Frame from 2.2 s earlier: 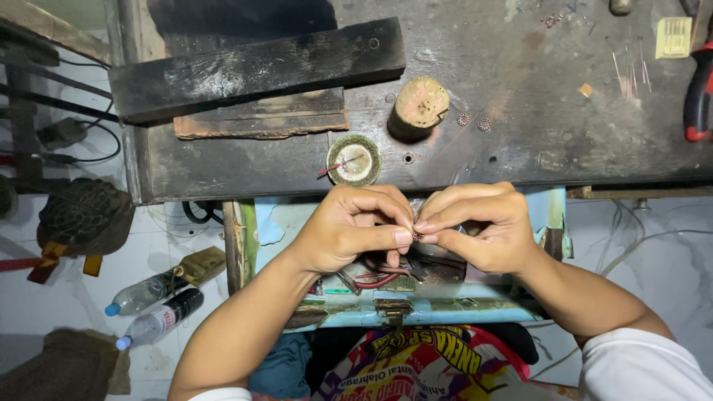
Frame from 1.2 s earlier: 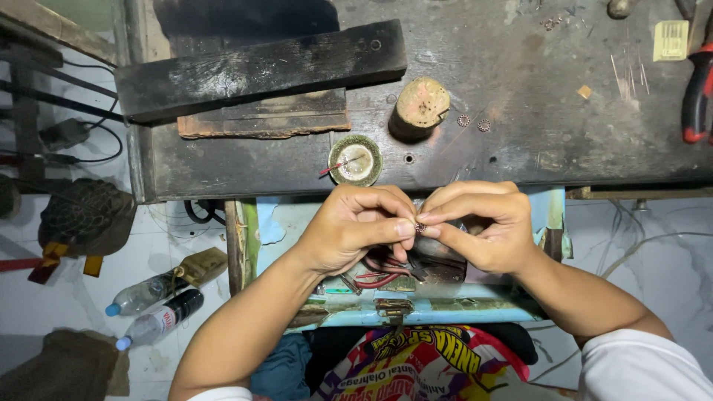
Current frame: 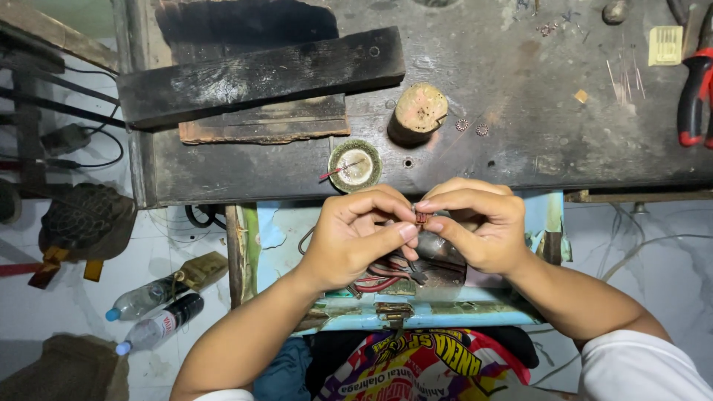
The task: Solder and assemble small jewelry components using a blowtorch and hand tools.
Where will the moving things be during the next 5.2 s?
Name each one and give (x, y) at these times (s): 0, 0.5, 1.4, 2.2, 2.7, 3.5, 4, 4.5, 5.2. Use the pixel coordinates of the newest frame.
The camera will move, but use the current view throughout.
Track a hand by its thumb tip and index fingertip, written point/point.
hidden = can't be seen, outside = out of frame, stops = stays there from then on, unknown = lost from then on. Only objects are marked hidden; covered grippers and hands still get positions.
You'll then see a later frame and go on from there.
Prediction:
small copper jewelry piece: (421, 219) (421, 227) (421, 238) (420, 235) (421, 235) (424, 232) (424, 227) (430, 223) (437, 209)
left hand: (414, 230)/(415, 219) (415, 227)/(414, 223) (415, 235)/(415, 235) (413, 231)/(412, 228) (413, 229)/(413, 230) (412, 233)/(415, 233) (409, 231)/(415, 230) (374, 209)/(377, 197) (338, 198)/(326, 176)
right hand: (424, 219)/(424, 211) (426, 228)/(424, 219) (418, 246)/(429, 237) (422, 240)/(429, 233) (424, 235)/(427, 227) (429, 232)/(430, 229) (430, 229)/(431, 221) (436, 227)/(434, 218) (446, 212)/(442, 202)

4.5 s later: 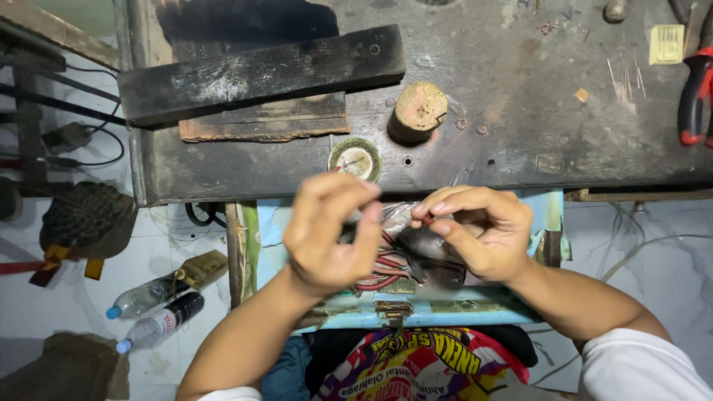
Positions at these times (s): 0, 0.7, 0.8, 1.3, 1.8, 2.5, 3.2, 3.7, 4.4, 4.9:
small copper jewelry piece: (429, 219) (437, 206) (441, 200) (439, 187) (463, 173) (456, 175) (427, 171) (413, 170) (402, 173) (403, 173)
thin red-handled applicator pick: (343, 166) (337, 168) (338, 168) (334, 161) (352, 145) (355, 149) (352, 163) (349, 166) stops
small green flux bowl: (354, 162) (354, 162) (354, 162) (354, 162) (366, 148) (367, 153) (366, 166) stops
left hand: (373, 205)/(377, 193) (338, 195)/(325, 173) (334, 191)/(329, 171) (326, 169)/(330, 167) (342, 154)/(346, 153) (344, 158)/(346, 154) (340, 171)/(344, 167) (339, 173)/(343, 171) (330, 170)/(334, 170) (331, 171)/(336, 171)
right hand: (435, 223)/(433, 214) (445, 209)/(442, 199) (443, 203)/(440, 195) (442, 190)/(441, 182) (465, 176)/(468, 165) (459, 177)/(460, 168) (429, 173)/(430, 164) (417, 173)/(415, 160) (408, 174)/(406, 166) (411, 175)/(409, 167)

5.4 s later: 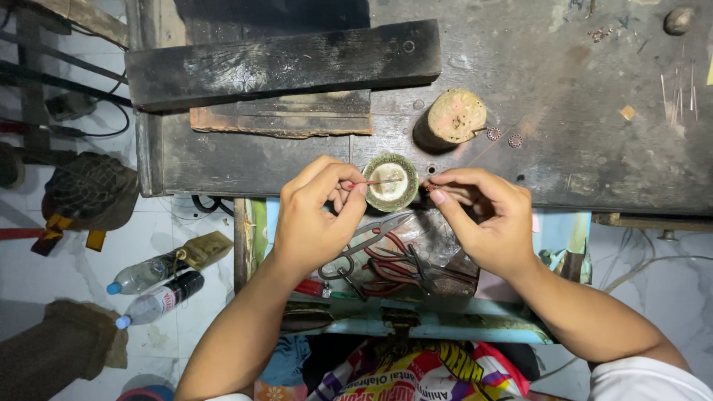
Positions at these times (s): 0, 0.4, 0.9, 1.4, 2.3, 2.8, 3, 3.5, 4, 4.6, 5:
small copper jewelry piece: (429, 186) (427, 199) (425, 201) stops
thin red-handled applicator pick: (373, 183) (386, 199) stops
left hand: (357, 184)/(361, 185) (370, 197)/(373, 201) stops
right hand: (435, 189)/(435, 180) (430, 197)/(433, 193) (428, 200)/(430, 194) (428, 202)/(431, 196) (428, 202)/(429, 196) (422, 205)/(429, 201) (422, 204)/(429, 201) (421, 205)/(428, 202) (422, 204)/(428, 200) (429, 203)/(431, 197) (430, 204)/(432, 198)

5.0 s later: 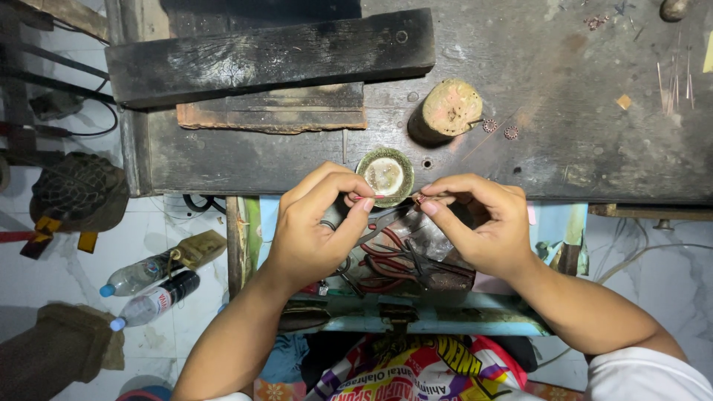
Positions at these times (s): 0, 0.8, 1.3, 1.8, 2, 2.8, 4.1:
small copper jewelry piece: (419, 199) (429, 187) (433, 186) (424, 186) (424, 186) (423, 186) (418, 198)
thin red-handled applicator pick: (382, 197) (360, 175) (364, 174) (362, 173) (364, 176) (368, 185) (383, 196)
left hand: (368, 197)/(372, 197) (348, 179)/(352, 180) (352, 178)/(356, 179) (352, 177)/(354, 178) (354, 179)/(358, 179) (355, 185)/(358, 189) (370, 197)/(374, 196)
right hand: (426, 198)/(428, 193) (432, 189)/(434, 181) (437, 186)/(441, 180) (428, 189)/(430, 179) (426, 191)/(430, 180) (427, 188)/(430, 180) (419, 198)/(420, 192)

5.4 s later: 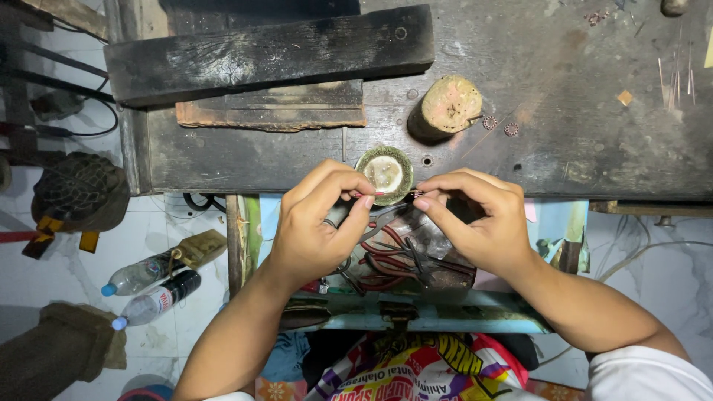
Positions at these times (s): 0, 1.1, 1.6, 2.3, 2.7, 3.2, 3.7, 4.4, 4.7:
small copper jewelry piece: (417, 194) (419, 189) (421, 185) (420, 194) (419, 193) (421, 194) (423, 196) (423, 232) (427, 235)
thin red-handled applicator pick: (382, 194) (362, 173) (370, 182) (383, 196) (383, 195) (383, 195) (360, 175) stops
left hand: (368, 193)/(373, 192) (350, 177)/(354, 178) (357, 184)/(359, 188) (369, 195)/(371, 195) (369, 195)/(371, 195) (369, 195)/(371, 195) (350, 180)/(352, 179) (416, 246)/(422, 227) (425, 242)/(426, 225)
right hand: (420, 195)/(421, 189) (420, 191)/(423, 184) (425, 188)/(426, 179) (424, 192)/(425, 189) (423, 191)/(424, 190) (423, 192)/(426, 188) (423, 197)/(428, 192) (435, 239)/(437, 240) (441, 236)/(450, 226)

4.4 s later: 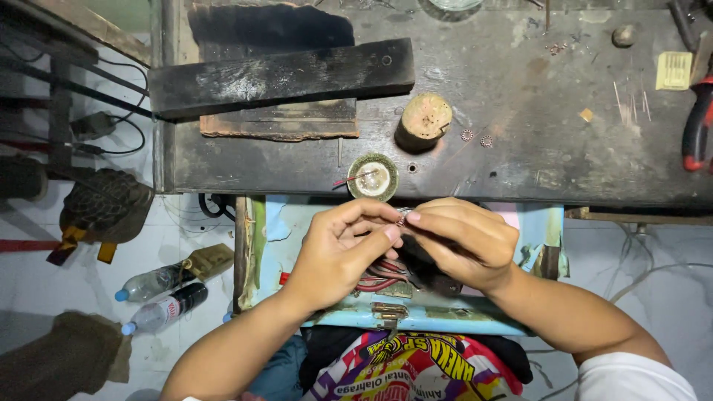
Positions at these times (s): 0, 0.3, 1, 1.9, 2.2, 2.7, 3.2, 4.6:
small copper jewelry piece: (401, 219) (404, 221) (307, 57) (317, 60) stops
light blue tool drawer: (399, 266) (399, 266) (399, 266) (399, 266) (398, 262) (394, 246) (397, 237) (399, 238)
blowtorch with black hose: hidden hidden hidden hidden hidden hidden (114, 134) (385, 179)
left hand: (395, 232)/(402, 218) (403, 228)/(405, 215) (305, 60)/(297, 50) (305, 62)/(300, 43) (125, 90)/(124, 87) (128, 107)/(123, 91) (87, 106)/(106, 113) (328, 237)/(311, 233)
right hand: (410, 224)/(410, 223) (416, 222)/(421, 211) (395, 227)/(410, 190) (389, 238)/(389, 237) (358, 342)/(350, 307) (359, 303)/(354, 274) (361, 269)/(383, 260) (388, 267)/(374, 254)

